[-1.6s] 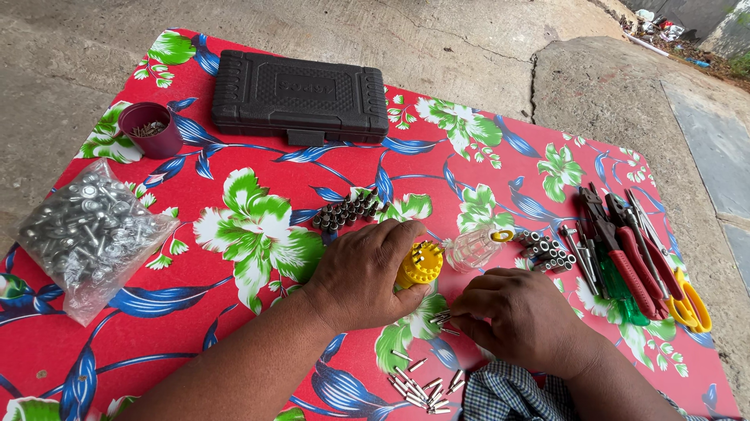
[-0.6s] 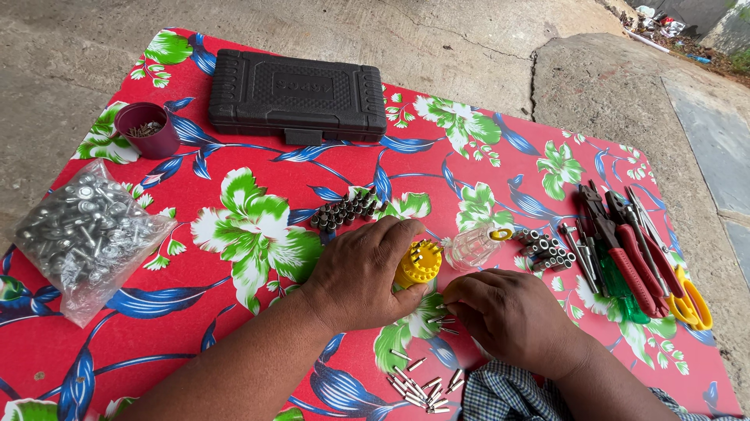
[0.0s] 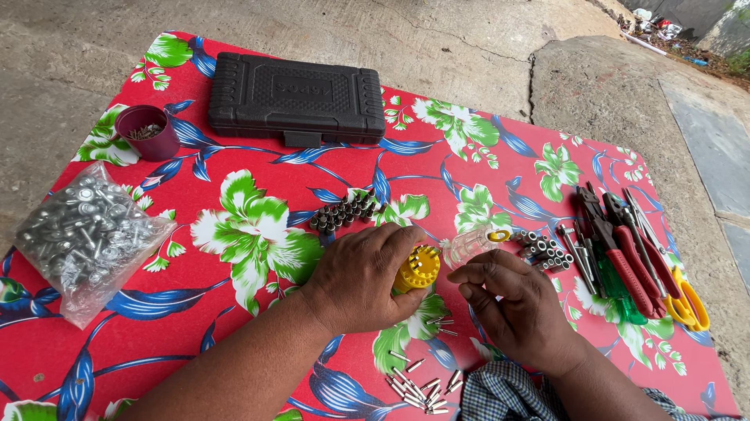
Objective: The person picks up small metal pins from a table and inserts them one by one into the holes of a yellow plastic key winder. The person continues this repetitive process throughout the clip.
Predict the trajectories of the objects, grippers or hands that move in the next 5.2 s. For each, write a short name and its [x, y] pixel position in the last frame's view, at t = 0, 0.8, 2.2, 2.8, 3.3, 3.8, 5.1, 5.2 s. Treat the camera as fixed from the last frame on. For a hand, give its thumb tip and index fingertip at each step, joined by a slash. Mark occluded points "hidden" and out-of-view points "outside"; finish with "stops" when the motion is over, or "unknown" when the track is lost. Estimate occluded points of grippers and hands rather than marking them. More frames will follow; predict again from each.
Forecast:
small metal pin: [444, 296] [450, 277] hidden hidden hidden hidden hidden hidden
small metal pin: hidden hidden [438, 315] [433, 318] [440, 305] [449, 290] [451, 275] [451, 275]
left hand: [425, 292]/[418, 236] [431, 308]/[433, 243] [426, 288]/[417, 230] [425, 288]/[416, 228] [425, 289]/[416, 229] [416, 291]/[419, 230] [429, 304]/[432, 243] [429, 304]/[432, 242]
right hand: [467, 289]/[458, 277] [463, 282]/[464, 271] [447, 322]/[441, 307] [444, 329]/[437, 311] [439, 334]/[434, 321] [453, 294]/[457, 284] [460, 287]/[476, 270] [457, 288]/[474, 268]

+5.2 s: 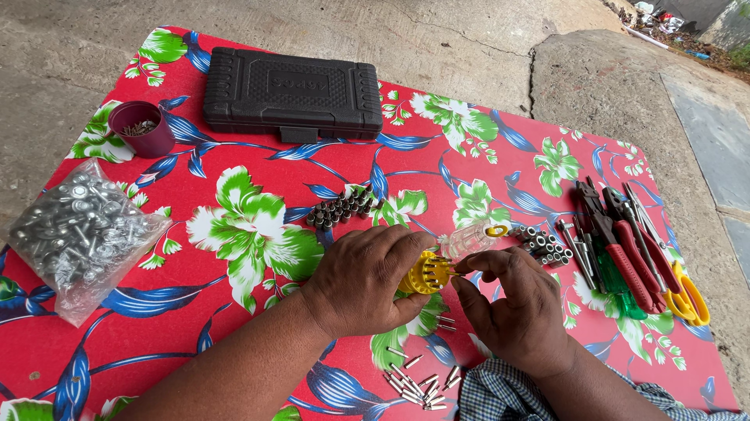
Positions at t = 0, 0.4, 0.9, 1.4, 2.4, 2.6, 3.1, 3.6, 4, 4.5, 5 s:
yellow plastic bit holder: [425, 274] [426, 274] [415, 262] [417, 260] [416, 260] [416, 259] [415, 261] [416, 261] [416, 261] [418, 264] [426, 270]
small metal pin: hidden hidden hidden hidden [436, 323] [436, 323] [436, 323] [441, 317] [444, 306] [447, 291] [450, 275]
left hand: [427, 300]/[429, 238] [427, 299]/[429, 238] [424, 283]/[415, 224] [422, 283]/[414, 226] [423, 280]/[415, 224] [423, 282]/[414, 223] [422, 284]/[414, 225] [422, 284]/[416, 226] [422, 285]/[415, 225] [425, 284]/[418, 228] [427, 297]/[425, 238]
right hand: [455, 284]/[472, 264] [456, 279]/[471, 262] [449, 306]/[448, 292] [453, 334]/[443, 316] [450, 330]/[441, 312] [452, 329]/[443, 309] [449, 330]/[452, 317] [461, 328]/[442, 308] [458, 331]/[453, 316] [459, 295]/[447, 278] [465, 285]/[466, 272]

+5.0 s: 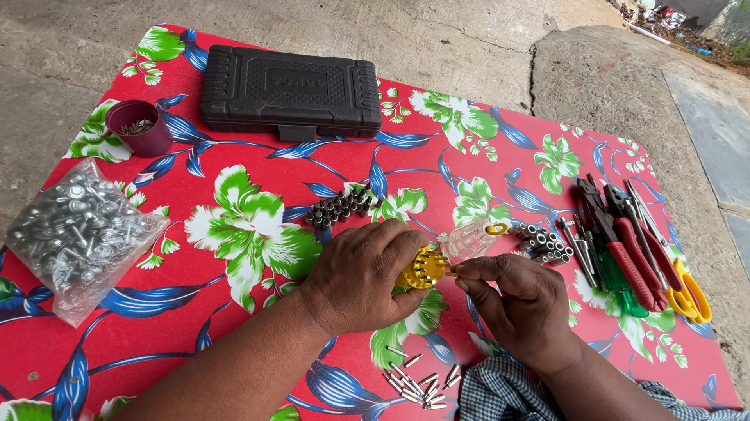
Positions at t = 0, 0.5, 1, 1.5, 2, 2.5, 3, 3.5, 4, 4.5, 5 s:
small metal pin: hidden hidden hidden [432, 324] [440, 301] [448, 276] [445, 277] hidden hidden hidden hidden
right hand: [463, 284]/[463, 270] [458, 286]/[461, 274] [456, 289]/[465, 279] [438, 334]/[423, 315] [444, 341]/[444, 328] [465, 284]/[467, 279] [460, 285]/[460, 277] [448, 292]/[443, 261] [449, 369]/[450, 353] [425, 367]/[421, 356] [433, 379]/[432, 366]

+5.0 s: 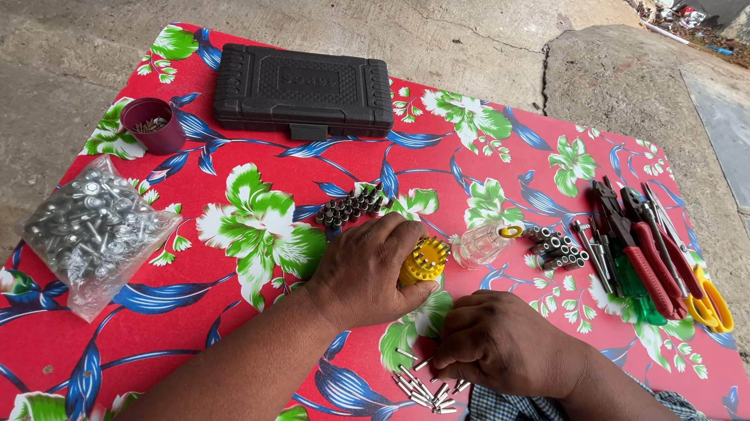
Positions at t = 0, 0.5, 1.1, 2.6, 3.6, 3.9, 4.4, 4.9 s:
yellow plastic bit holder: [424, 261] [423, 261] [424, 262] [435, 275] stops
small metal pin: [437, 378] [441, 367] [448, 339] [456, 283] [453, 277] stops
left hand: [433, 288]/[421, 237] [433, 288]/[422, 237] [430, 284]/[424, 228] [433, 304]/[436, 243] stops
right hand: [440, 383]/[439, 369] [449, 378]/[449, 362] [467, 349]/[459, 335] [471, 291]/[470, 279] [467, 290]/[463, 276] stops

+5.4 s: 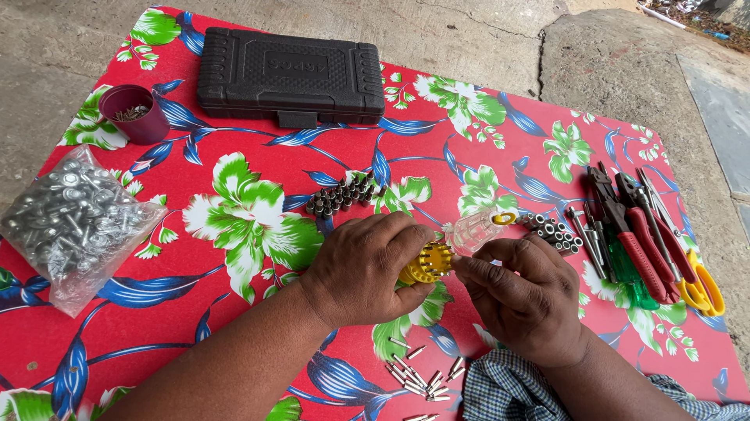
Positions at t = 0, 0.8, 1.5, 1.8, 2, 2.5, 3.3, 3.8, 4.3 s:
left hand: [428, 292]/[427, 235] [428, 285]/[423, 231] [428, 276]/[421, 224] [426, 277]/[421, 225] [427, 277]/[420, 224] [427, 278]/[419, 226] [429, 278]/[422, 226] [427, 278]/[418, 226] [433, 278]/[419, 224]
right hand: [464, 273]/[460, 259] [461, 283]/[456, 254] [435, 356]/[399, 344] [424, 374]/[410, 354] [426, 395]/[410, 364] [427, 401]/[417, 374] [424, 385]/[408, 372] outside/[406, 413] [423, 390]/[421, 373]

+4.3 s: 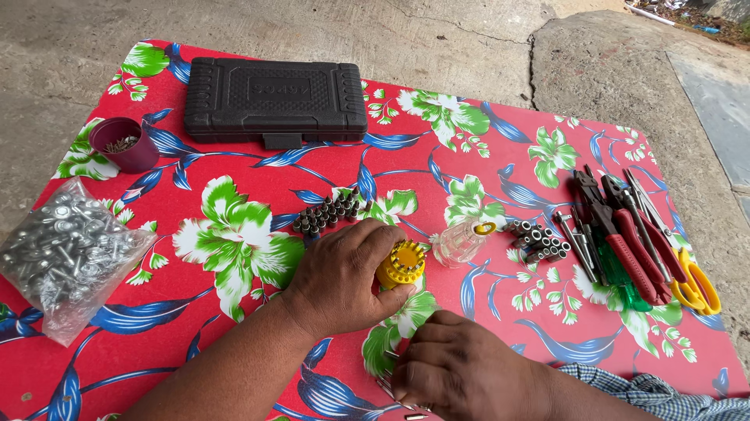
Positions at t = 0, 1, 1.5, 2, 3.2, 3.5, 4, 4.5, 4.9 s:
small metal pin: [390, 354] [390, 354] [390, 354] [390, 354] [395, 344] [388, 330] hidden hidden hidden
right hand: [409, 402]/[406, 385] [432, 287]/[448, 269] [433, 298]/[441, 286] [424, 353]/[401, 344] [420, 351]/[400, 340] [411, 351]/[396, 333] [419, 393]/[406, 363] outside/[407, 387] outside/[433, 416]

